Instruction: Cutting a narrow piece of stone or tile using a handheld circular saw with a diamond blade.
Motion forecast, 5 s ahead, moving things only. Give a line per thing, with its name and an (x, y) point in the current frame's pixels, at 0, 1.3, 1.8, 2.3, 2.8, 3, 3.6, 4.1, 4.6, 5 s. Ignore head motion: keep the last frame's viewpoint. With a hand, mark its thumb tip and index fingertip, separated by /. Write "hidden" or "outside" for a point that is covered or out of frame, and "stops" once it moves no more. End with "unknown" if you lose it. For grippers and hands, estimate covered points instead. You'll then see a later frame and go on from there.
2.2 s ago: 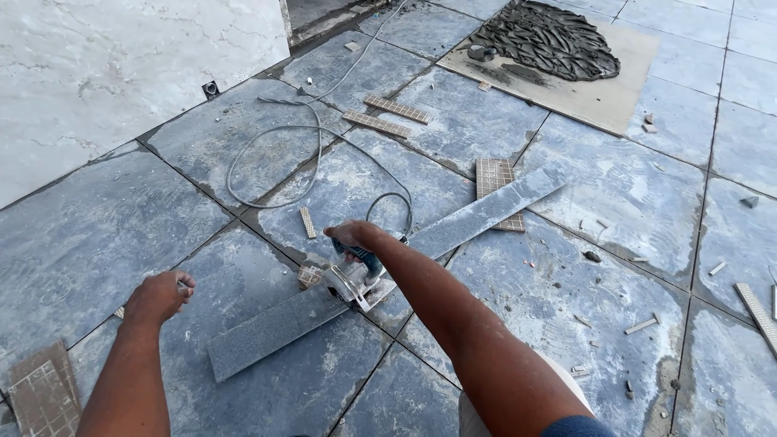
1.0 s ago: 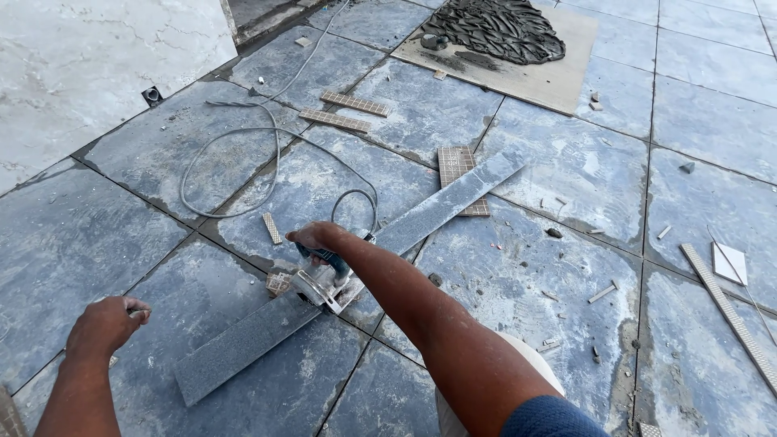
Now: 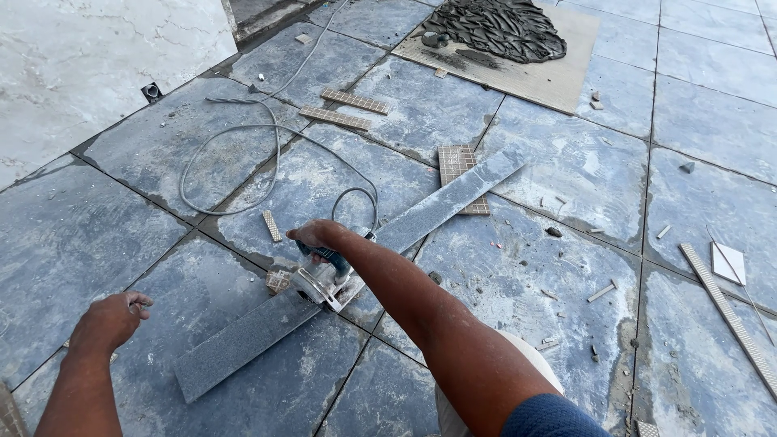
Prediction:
left hand: (137, 308)/(146, 305) (144, 306)/(141, 312) (153, 315)/(149, 321) (153, 312)/(151, 317) (151, 314)/(151, 318) (154, 312)/(149, 321) (159, 312)/(146, 316) (162, 313)/(147, 318) (149, 309)/(145, 314) (154, 315)/(151, 317)

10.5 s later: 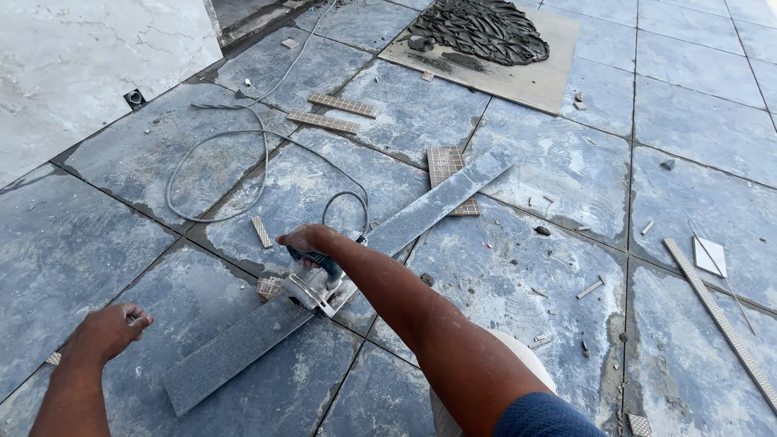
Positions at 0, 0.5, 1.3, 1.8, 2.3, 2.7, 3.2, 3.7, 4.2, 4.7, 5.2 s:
left hand: (151, 318)/(141, 325) (146, 319)/(141, 322) (149, 324)/(143, 323) (156, 322)/(149, 317) (152, 317)/(154, 319) (160, 322)/(157, 318) (158, 312)/(152, 314) (149, 300)/(146, 299) (160, 310)/(147, 315) (156, 309)/(148, 309) (155, 304)/(146, 301)

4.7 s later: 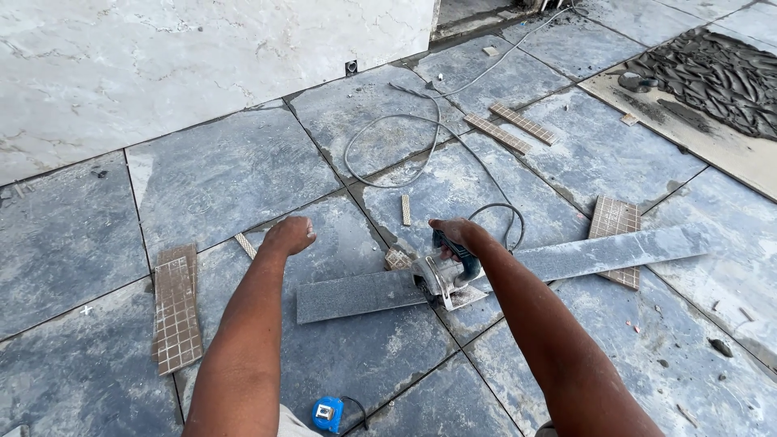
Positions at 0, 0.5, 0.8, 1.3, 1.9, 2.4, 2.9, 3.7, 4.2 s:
left hand: (312, 238)/(307, 236) (313, 234)/(307, 229) (321, 223)/(317, 218) (311, 225)/(314, 228) (325, 228)/(317, 220) (324, 228)/(321, 219) (331, 222)/(322, 217) (321, 223)/(320, 218) (330, 226)/(320, 223)

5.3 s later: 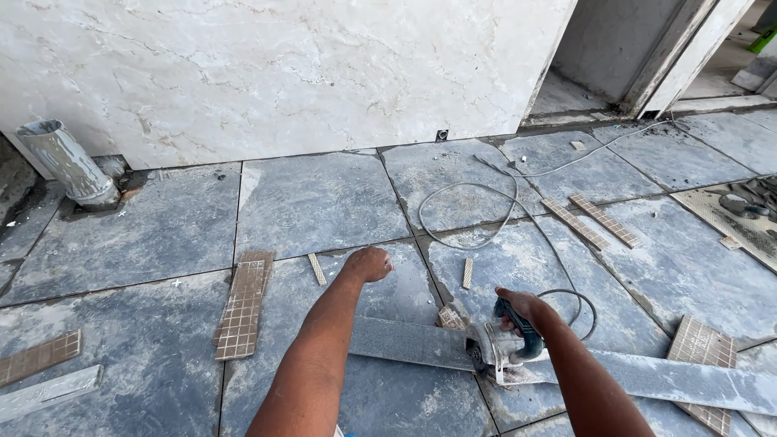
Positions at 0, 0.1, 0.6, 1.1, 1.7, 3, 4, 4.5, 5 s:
left hand: (392, 269)/(384, 266) (392, 267)/(385, 265) (377, 274)/(380, 273) (377, 275)/(381, 274) (385, 275)/(381, 269) (372, 281)/(378, 279) (388, 280)/(374, 281) stops

